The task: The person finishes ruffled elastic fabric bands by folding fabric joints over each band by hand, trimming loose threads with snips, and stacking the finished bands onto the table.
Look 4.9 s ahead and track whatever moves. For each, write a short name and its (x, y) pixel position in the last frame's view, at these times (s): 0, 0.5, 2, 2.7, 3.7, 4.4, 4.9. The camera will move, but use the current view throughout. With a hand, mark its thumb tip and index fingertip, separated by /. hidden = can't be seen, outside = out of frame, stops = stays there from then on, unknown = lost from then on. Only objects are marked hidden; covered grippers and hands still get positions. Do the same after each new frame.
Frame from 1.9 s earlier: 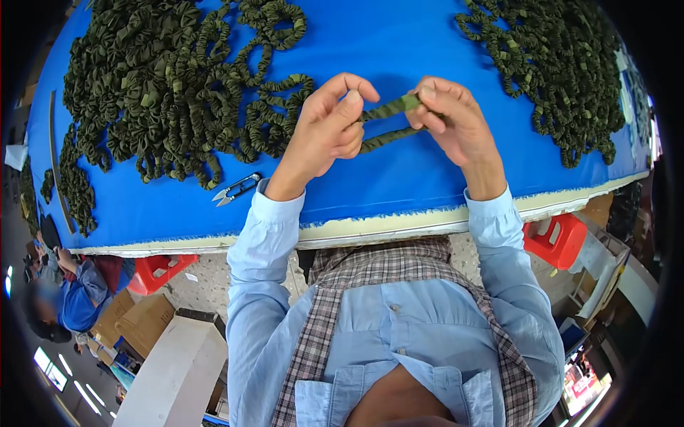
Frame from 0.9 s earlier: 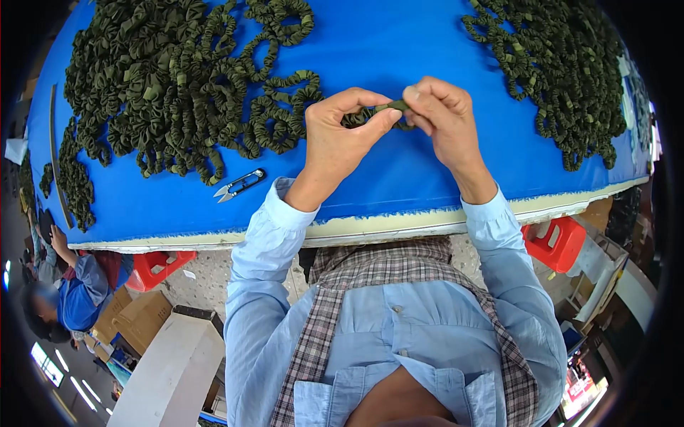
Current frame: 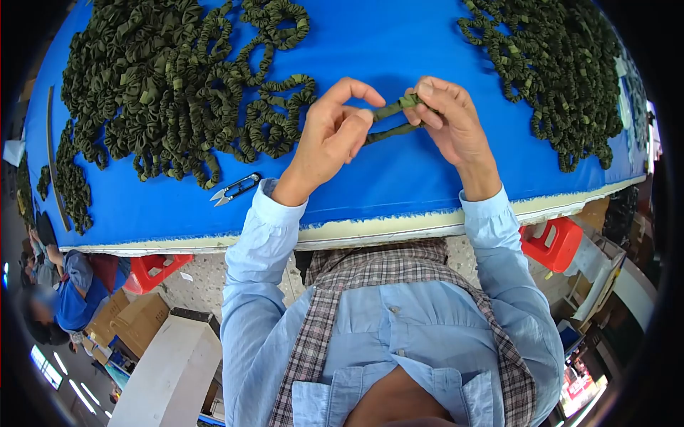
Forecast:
olive green ruffled elastic band: (392, 117) (380, 119) (385, 115) (383, 110) (389, 115) (384, 109) (374, 122)
left hand: (368, 125)/(381, 107) (383, 129)/(380, 102) (379, 126)/(379, 110) (375, 114)/(375, 91) (366, 119)/(375, 107) (353, 107)/(363, 83) (378, 125)/(378, 104)
right hand: (424, 87)/(420, 106) (415, 94)/(416, 108) (434, 87)/(430, 97) (400, 98)/(393, 113) (439, 78)/(431, 98) (410, 91)/(403, 108) (401, 98)/(401, 115)

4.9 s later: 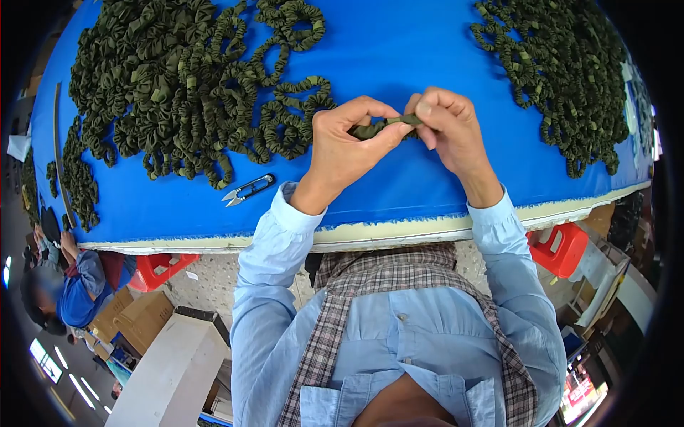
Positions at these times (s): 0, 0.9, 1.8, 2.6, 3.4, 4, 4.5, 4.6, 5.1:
olive green ruffled elastic band: (391, 126) (398, 115) (396, 121) (404, 118) (394, 116) (382, 120) (368, 114) (378, 118) (448, 118)
left hand: (395, 129)/(395, 109) (383, 110)/(386, 89) (395, 130)/(392, 118) (383, 112)/(385, 89) (392, 118)/(384, 110) (396, 120)/(391, 110) (347, 82)/(340, 77) (363, 88)/(358, 78) (377, 100)/(380, 88)
right hand: (418, 103)/(418, 120) (421, 102)/(410, 111) (439, 106)/(436, 115) (433, 101)/(424, 108) (416, 107)/(409, 112) (389, 135)/(395, 135) (399, 134)/(407, 135) (401, 133)/(408, 137) (486, 42)/(484, 20)

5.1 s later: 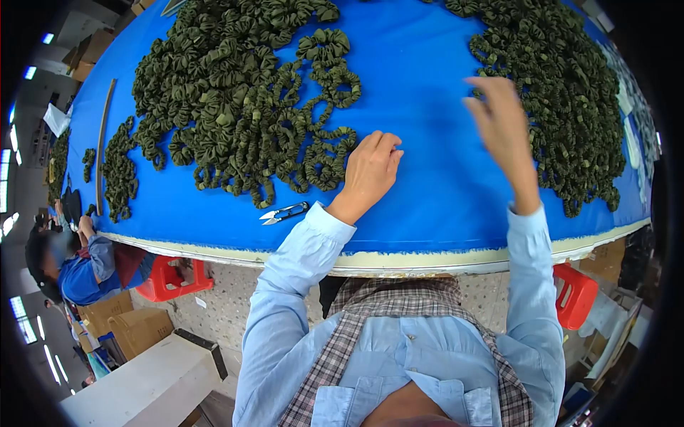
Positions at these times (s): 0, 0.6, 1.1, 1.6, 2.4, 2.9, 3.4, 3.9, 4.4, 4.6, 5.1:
olive green ruffled elastic band: (451, 166) (508, 170) stops
olive green ruffled elastic band: hidden (380, 123) (410, 157) (407, 159) (406, 158) (412, 159) (403, 161) (406, 163) (409, 165) (409, 164) (438, 160)
left hand: (395, 150)/(398, 141) (372, 134)/(369, 121) (385, 144)/(387, 130) (399, 158)/(395, 153) (413, 165)/(410, 151) (406, 161)/(398, 142) (411, 169)/(408, 155) (410, 170)/(409, 156) (409, 172)/(406, 160) (409, 171)/(406, 159) (398, 147)/(398, 128)
right hand: (472, 100)/(471, 84) (397, 131)/(387, 123) (439, 144)/(431, 123) (432, 153)/(431, 129) (432, 150)/(429, 131) (429, 158)/(427, 159) (429, 156)/(431, 160) (417, 167)/(421, 170) (422, 164)/(426, 168) (420, 161)/(423, 166) (444, 144)/(442, 151)

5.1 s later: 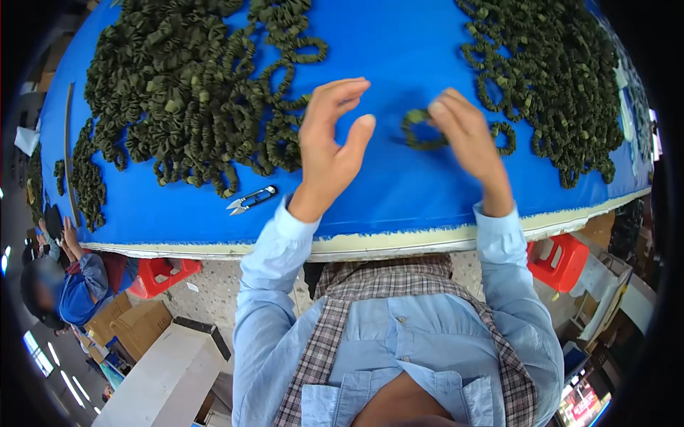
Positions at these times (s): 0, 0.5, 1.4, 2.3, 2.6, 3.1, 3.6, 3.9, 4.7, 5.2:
olive green ruffled elastic band: (307, 50) (307, 50) (365, 95) (362, 97) (363, 108) (274, 91) (264, 132) (327, 123) (363, 145) (368, 150)
black thread snips: (252, 200) (252, 200) (252, 200) (252, 200) (252, 200) (252, 200) (297, 212) (414, 164) (412, 175) (436, 163)
right hand: (431, 110)/(429, 117) (365, 66)/(358, 58) (386, 122)/(386, 111) (377, 111)/(379, 106) (370, 120)/(374, 122) (321, 204)/(321, 203) (306, 215)/(301, 209) (397, 182)/(388, 154) (402, 196)/(402, 175) (405, 192)/(405, 165)

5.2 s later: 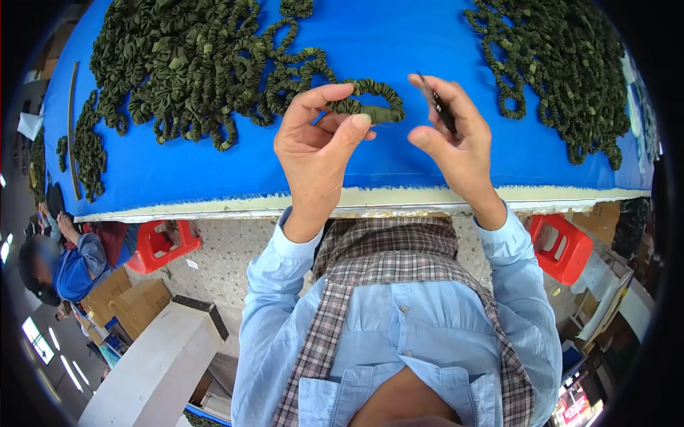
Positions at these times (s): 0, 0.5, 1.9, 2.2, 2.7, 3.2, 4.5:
olive green ruffled elastic band: (370, 101) (385, 106) (391, 105) (389, 105) (348, 95) (177, 136) (367, 62)
black thread snips: (439, 106) (429, 93) (417, 109) (416, 111) (412, 106) (247, 147) (247, 147)
left hand: (370, 121)/(347, 90) (378, 116)/(369, 98) (373, 108)/(374, 104) (371, 108)/(372, 103) (329, 102)/(329, 95) (168, 145)/(167, 138) (343, 51)/(351, 45)
right hand: (406, 123)/(405, 94) (404, 104)/(396, 87) (408, 118)/(415, 100) (406, 120)/(412, 99) (399, 118)/(403, 97) (263, 156)/(246, 142) (385, 57)/(375, 43)

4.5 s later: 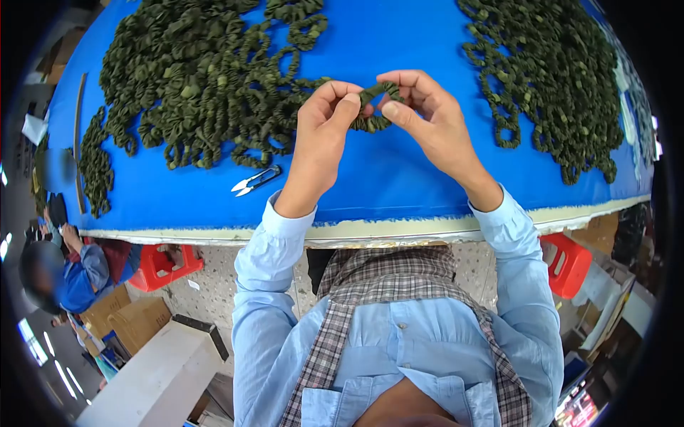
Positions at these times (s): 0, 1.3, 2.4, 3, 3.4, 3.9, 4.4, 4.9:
olive green ruffled elastic band: (374, 107) (401, 100) (394, 116) (391, 119) (396, 115) (394, 115) (399, 113) (394, 117)
left hand: (352, 97)/(360, 90) (358, 92)/(360, 83) (410, 117)/(403, 111) (380, 105)/(384, 100) (381, 113)/(383, 101) (394, 121)/(391, 107) (392, 114)/(391, 87) (380, 114)/(385, 96)
right hand: (391, 103)/(382, 89) (433, 96)/(435, 92) (422, 98)/(423, 87) (402, 116)/(404, 112) (421, 98)/(421, 107) (431, 89)/(435, 102) (409, 99)/(415, 117) (415, 99)/(422, 110)

